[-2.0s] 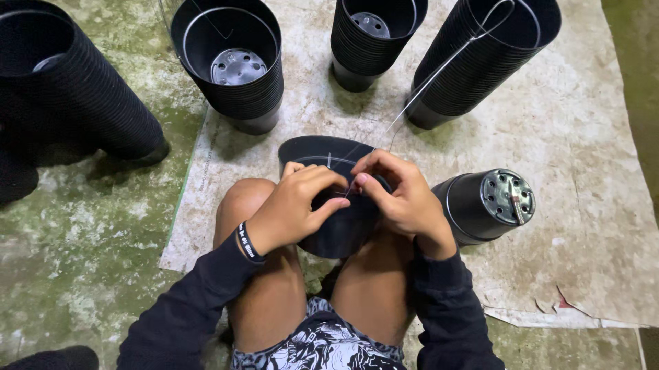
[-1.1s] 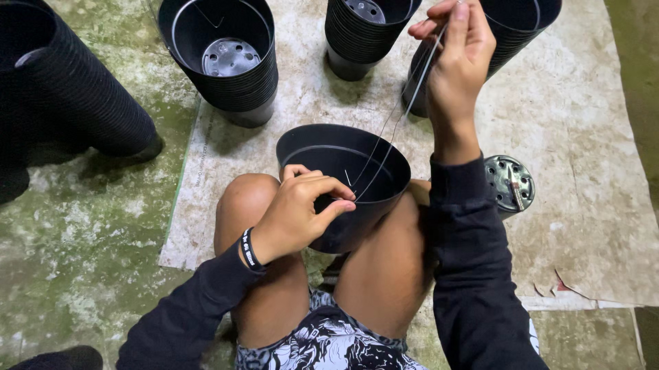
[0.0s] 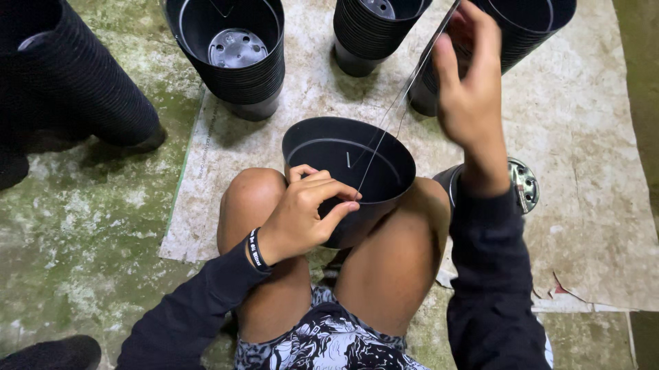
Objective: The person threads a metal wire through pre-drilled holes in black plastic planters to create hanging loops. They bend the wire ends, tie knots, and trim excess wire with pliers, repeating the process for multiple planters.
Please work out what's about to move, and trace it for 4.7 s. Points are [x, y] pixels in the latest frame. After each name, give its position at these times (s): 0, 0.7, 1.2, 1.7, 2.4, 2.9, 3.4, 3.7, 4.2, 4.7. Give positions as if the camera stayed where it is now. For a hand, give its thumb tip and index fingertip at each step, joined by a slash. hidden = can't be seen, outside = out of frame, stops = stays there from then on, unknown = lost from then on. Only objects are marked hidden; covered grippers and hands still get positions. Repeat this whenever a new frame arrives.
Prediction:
black plastic planter: [349, 177] [350, 179] [350, 180] [349, 180] [348, 183] [352, 184] [351, 184] [368, 132] [427, 56] [388, 44]
looped metal wire hanger: [407, 90] [422, 98] [411, 96] [400, 87] [406, 99] [408, 104] [394, 84] [420, 56] [485, 18] [360, 5]
left hand: [353, 207]/[353, 201] [351, 211]/[351, 202] [357, 211]/[353, 207] [352, 217]/[358, 209] [350, 215]/[352, 199] [349, 219]/[353, 212] [352, 208]/[344, 206] [352, 164]/[344, 162] [363, 79]/[354, 70] [331, 81]/[331, 87]
right hand: [444, 43]/[459, 2] [368, 194]/[370, 197] [370, 183]/[372, 189] [359, 181]/[365, 184] [358, 187]/[363, 184] [383, 234]/[387, 222] [380, 231]/[389, 219] [382, 193]/[380, 183] [386, 116]/[385, 116] [355, 109]/[357, 110]

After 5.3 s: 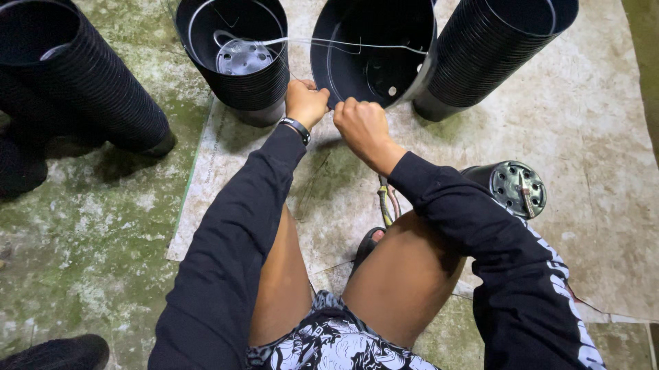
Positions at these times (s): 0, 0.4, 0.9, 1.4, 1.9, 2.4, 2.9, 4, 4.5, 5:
black plastic planter: [375, 51] [367, 55] [363, 71] [351, 74] [369, 75] [373, 82] [389, 98] [393, 104] [404, 112] [388, 77]
looped metal wire hanger: [314, 42] [327, 30] [381, 82] [432, 136] [426, 181] [421, 178] [412, 195] [409, 198] [403, 209] [419, 179]
pliers with worn yellow and red handles: [387, 199] [387, 199] [387, 199] [388, 196] [389, 190] [372, 180] [367, 177] [365, 180] [366, 186] [374, 199]
left hand: [329, 87]/[324, 95] [332, 92]/[329, 95] [323, 99]/[331, 102] [311, 102]/[300, 84] [317, 101]/[296, 80] [321, 105]/[311, 87] [334, 111]/[329, 92] [336, 113]/[333, 97] [344, 118]/[347, 100] [330, 95]/[323, 75]
right hand: [348, 114]/[351, 117] [353, 116]/[356, 118] [378, 128]/[376, 122] [386, 204]/[401, 190] [387, 197]/[390, 188] [387, 196]/[370, 184] [378, 192]/[359, 183] [371, 197]/[355, 184] [353, 202]/[357, 199] [369, 211]/[367, 203]

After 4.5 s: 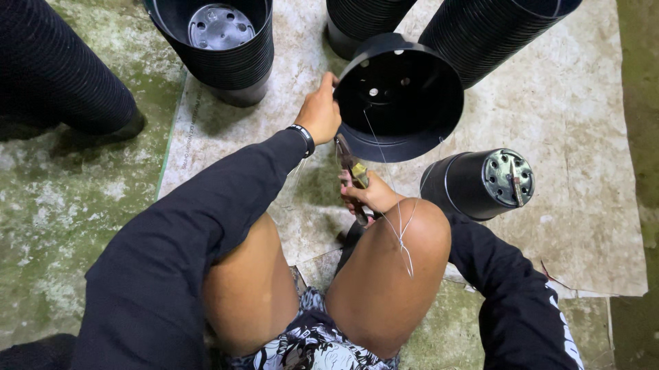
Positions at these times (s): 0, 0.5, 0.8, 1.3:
black plastic planter: [397, 98] [381, 58] [366, 65] [350, 153]
looped metal wire hanger: [393, 200] [410, 169] [386, 83] [244, 47]
pliers with worn yellow and red handles: [354, 175] [362, 186] [388, 198] [398, 212]
left hand: [332, 102]/[336, 82] [318, 76]/[310, 53] [309, 58]/[305, 66] [331, 104]/[319, 117]
right hand: [341, 192]/[345, 189] [357, 199]/[355, 190] [376, 199]/[379, 185] [440, 161]/[454, 107]

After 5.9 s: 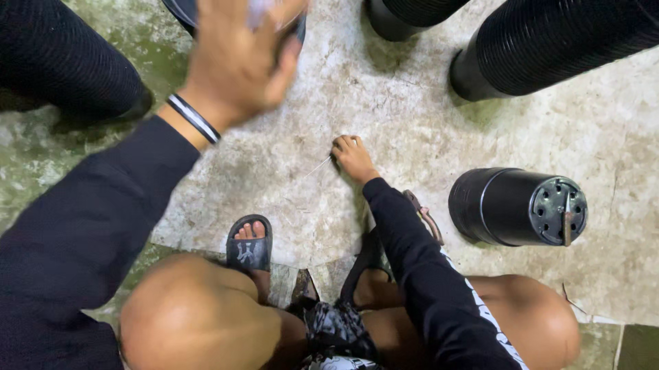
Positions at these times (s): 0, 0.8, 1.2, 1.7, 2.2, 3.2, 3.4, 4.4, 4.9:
looped metal wire hanger: [327, 159] [375, 137] [413, 135] [394, 129] [414, 136] [420, 145] [418, 146] [404, 167] [403, 215]
right hand: [333, 153]/[326, 145] [422, 131]/[417, 103] [417, 154]/[410, 143] [406, 172]/[400, 166] [424, 183]/[419, 180] [403, 178]/[412, 176] [400, 182]/[409, 178] [399, 188]/[397, 183] [451, 209]/[439, 180]

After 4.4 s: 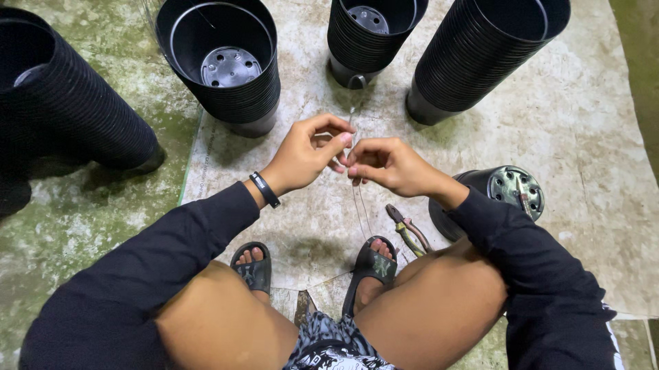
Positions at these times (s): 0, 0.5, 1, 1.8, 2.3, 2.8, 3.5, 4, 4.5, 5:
looped metal wire hanger: [352, 154] [347, 177] [351, 184] [350, 169] [355, 169] [358, 159] [352, 159] [348, 146] [348, 156] [349, 156]
left hand: [347, 141]/[352, 136] [361, 166]/[363, 165] [367, 168]/[366, 171] [354, 149]/[355, 147] [359, 160]/[363, 162] [360, 157]/[362, 150] [355, 148]/[357, 150] [346, 136]/[350, 132] [347, 138]/[350, 137] [350, 142]/[351, 142]
right hand: [353, 172]/[352, 170] [378, 164]/[368, 148] [377, 155]/[374, 160] [359, 164]/[352, 160] [372, 149]/[366, 150] [362, 150]/[366, 146] [359, 157]/[362, 149] [353, 165]/[352, 161] [368, 159]/[367, 159] [359, 158]/[354, 160]

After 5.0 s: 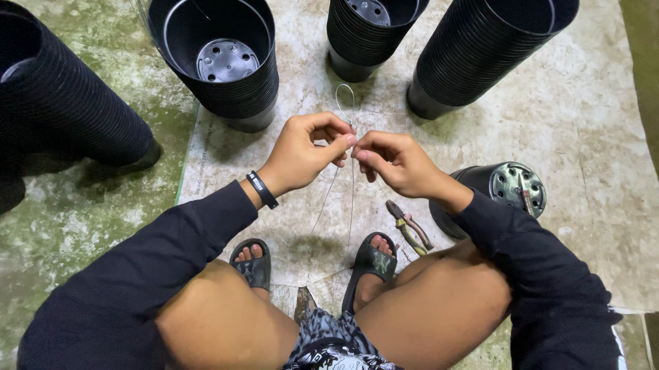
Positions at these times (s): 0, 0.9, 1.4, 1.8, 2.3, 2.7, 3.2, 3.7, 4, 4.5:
looped metal wire hanger: [350, 154] [360, 154] [367, 171] [356, 148] [342, 153] [335, 142] [362, 145] [410, 123] [412, 129] [406, 128]
left hand: [352, 140]/[352, 140] [361, 158]/[355, 156] [368, 171]/[369, 171] [356, 145]/[358, 141] [347, 129]/[346, 128] [337, 117]/[334, 118] [354, 144]/[351, 129] [302, 136]/[309, 156] [308, 155]/[310, 177] [309, 151]/[295, 167]
right hand: [361, 156]/[355, 157] [366, 150]/[364, 152] [375, 151]/[376, 156] [363, 156]/[357, 146] [357, 156]/[352, 152] [356, 154]/[352, 154] [359, 137]/[359, 135] [429, 100]/[428, 105] [454, 97]/[453, 100] [457, 104]/[452, 105]

